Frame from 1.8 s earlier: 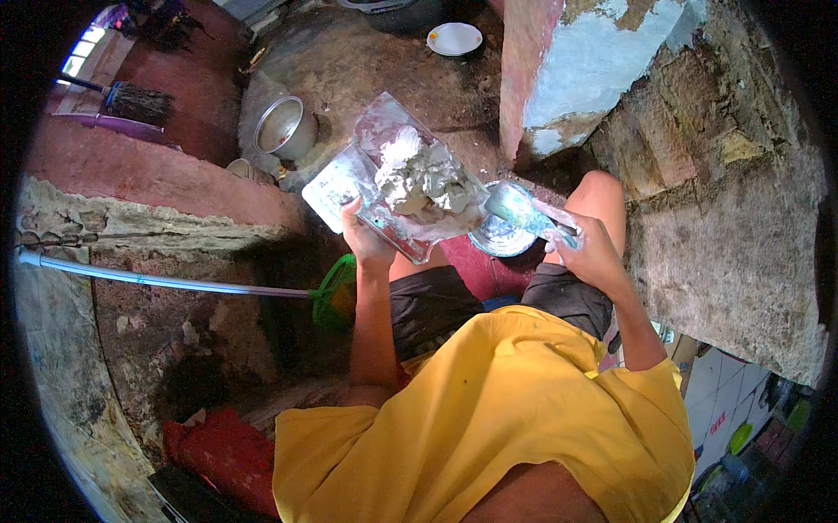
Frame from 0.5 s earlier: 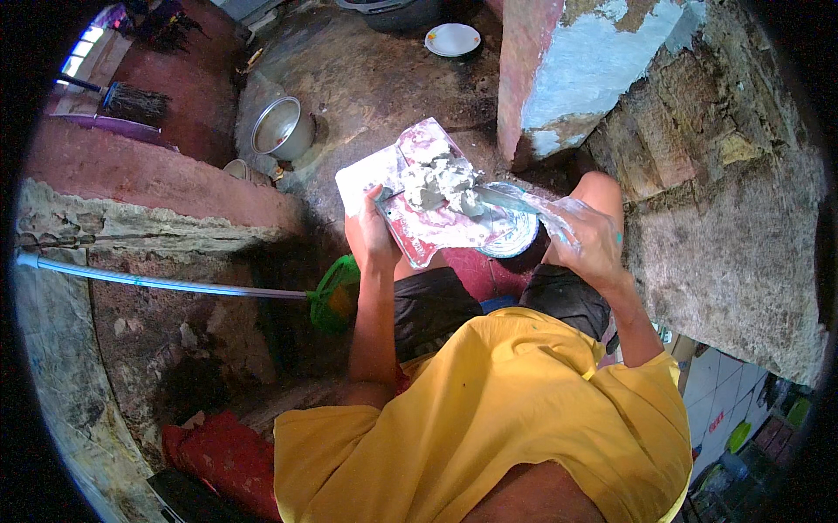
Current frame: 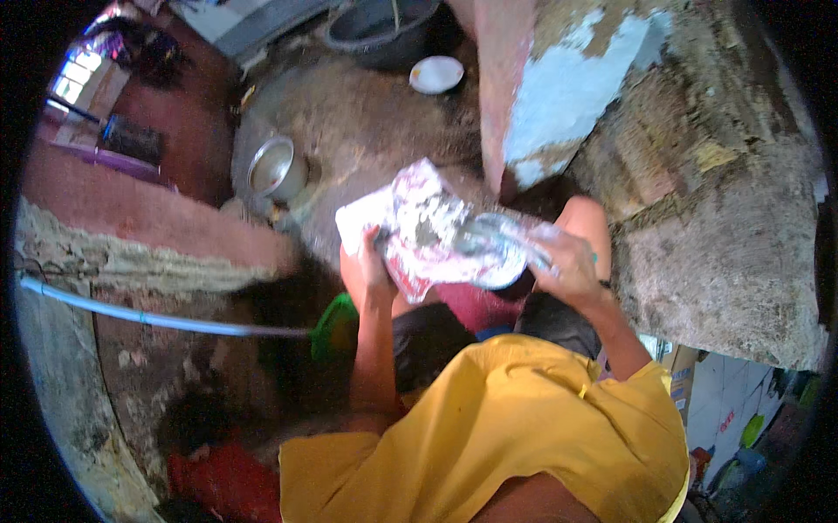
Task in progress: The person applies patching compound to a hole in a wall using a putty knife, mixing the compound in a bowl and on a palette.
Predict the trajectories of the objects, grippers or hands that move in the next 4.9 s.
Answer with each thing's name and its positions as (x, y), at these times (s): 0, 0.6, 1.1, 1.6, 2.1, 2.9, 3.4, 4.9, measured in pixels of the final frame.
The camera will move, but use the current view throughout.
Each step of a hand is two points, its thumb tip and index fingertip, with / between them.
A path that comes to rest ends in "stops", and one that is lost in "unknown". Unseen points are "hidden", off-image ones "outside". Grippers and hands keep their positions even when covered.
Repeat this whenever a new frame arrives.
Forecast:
teal putty knife: (504, 245) (593, 138) (595, 88) (580, 71) (576, 67) (538, 81) (587, 70) (582, 124)
pink and white palette with patching compound: (412, 233) (394, 217) (394, 219) (398, 219) (396, 221) (398, 219) (395, 220) (392, 221)
left hand: (372, 232)/(369, 227) (357, 221)/(370, 213) (353, 228)/(366, 219) stops
right hand: (533, 260)/(527, 238) (602, 164)/(596, 128) (590, 118)/(600, 90) (562, 108)/(579, 82) (557, 102)/(577, 72) (520, 103)/(550, 72) (578, 111)/(596, 79) (585, 154)/(584, 122)

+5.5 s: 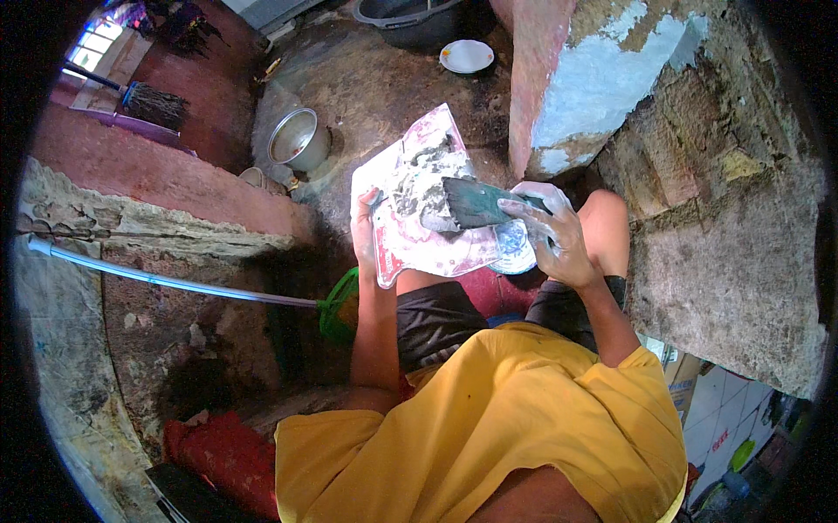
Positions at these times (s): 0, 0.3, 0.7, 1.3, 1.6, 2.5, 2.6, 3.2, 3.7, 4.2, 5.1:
teal putty knife: (495, 204) (511, 210) (547, 222) (638, 113) (624, 90) (618, 85) (622, 87) (627, 95) (533, 228) (528, 235) (564, 200)
pink and white palette with patching compound: (419, 199) (416, 199) (399, 190) (390, 184) (392, 186) (389, 189) (390, 188) (391, 188) (427, 224) (442, 232) (438, 213)
left hand: (370, 189)/(393, 173) (365, 190)/(391, 172) (353, 186)/(375, 167) (353, 198)/(372, 177) (354, 199)/(374, 178) (350, 203)/(371, 183) (350, 203)/(371, 182) (354, 200)/(371, 180) (386, 192)/(398, 189) (409, 190)/(419, 192) (393, 203)/(397, 208)
right hand: (537, 230)/(506, 202) (547, 233)/(518, 208) (573, 243)/(551, 219) (626, 140)/(647, 110) (609, 121)/(632, 94) (595, 108)/(619, 88) (598, 110)/(622, 90) (615, 116)/(633, 97) (558, 238)/(548, 215) (563, 251)/(548, 223) (589, 223)/(572, 181)

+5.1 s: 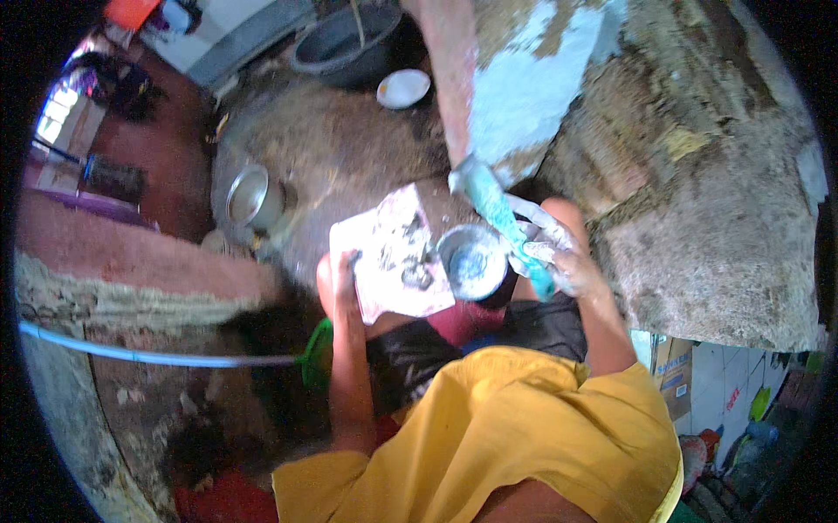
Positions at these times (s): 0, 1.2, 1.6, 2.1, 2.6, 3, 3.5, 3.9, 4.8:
teal putty knife: (504, 225) (521, 89) (524, 95) (522, 90) (523, 93) (531, 94) (519, 96) (514, 96) (454, 252)
left hand: (348, 253)/(353, 256) (345, 253)/(353, 256) (345, 254)/(351, 257) (345, 253)/(351, 256) (346, 252)/(350, 261) (346, 253)/(348, 263) (346, 252)/(348, 260) (345, 251)/(346, 260) (341, 248)/(354, 234)
right hand: (532, 244)/(511, 204) (502, 128)/(520, 95) (511, 136)/(528, 105) (511, 131)/(524, 102) (509, 127)/(524, 97) (515, 130)/(529, 103) (506, 131)/(520, 105) (500, 131)/(514, 102) (486, 261)/(457, 248)

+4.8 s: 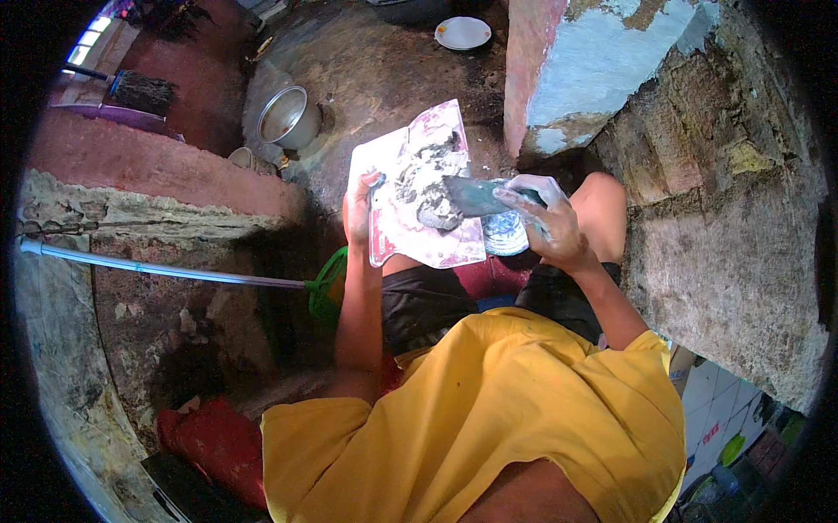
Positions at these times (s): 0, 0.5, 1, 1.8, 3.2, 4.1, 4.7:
teal putty knife: (498, 197) (536, 216) (521, 217) (662, 109) (512, 215) (506, 215) (606, 142)
pink and white palette with patching compound: (418, 191) (402, 191) (384, 187) (390, 172) (420, 210) (413, 198) (406, 179)
left hand: (374, 173)/(391, 161) (360, 179)/(377, 165) (347, 181)/(365, 163) (351, 177)/(371, 159) (392, 169)/(401, 169) (379, 172)/(386, 169) (374, 168)/(389, 162)
right hand: (529, 214)/(503, 193) (561, 236)/(532, 213) (544, 233)/(522, 213) (666, 115)/(673, 101) (538, 230)/(513, 203) (522, 234)/(506, 202) (638, 181)/(610, 148)

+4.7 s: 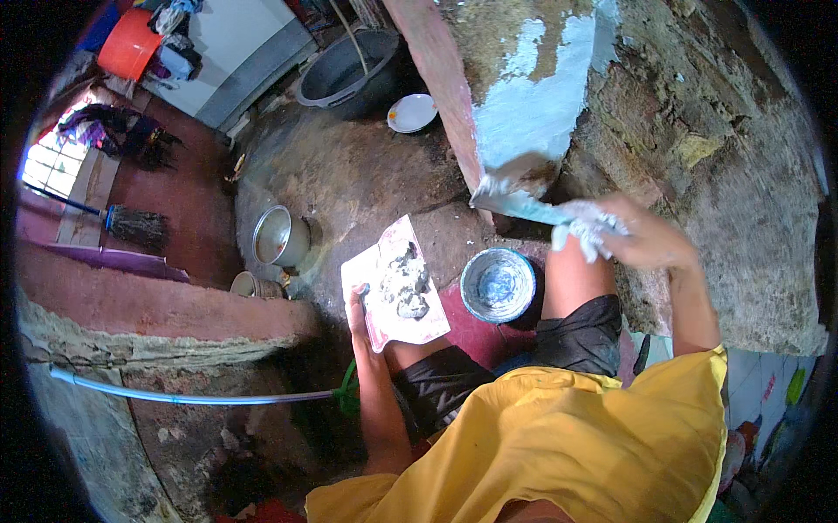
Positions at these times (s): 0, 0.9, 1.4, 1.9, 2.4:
teal putty knife: (547, 213) (609, 52) (583, 42) (563, 31) (565, 10)
pink and white palette with patching compound: (394, 286) (411, 286) stops
right hand: (587, 238)/(553, 217) (604, 42)/(599, 26) (595, 30)/(584, 9) (592, 14)/(595, 5) outside

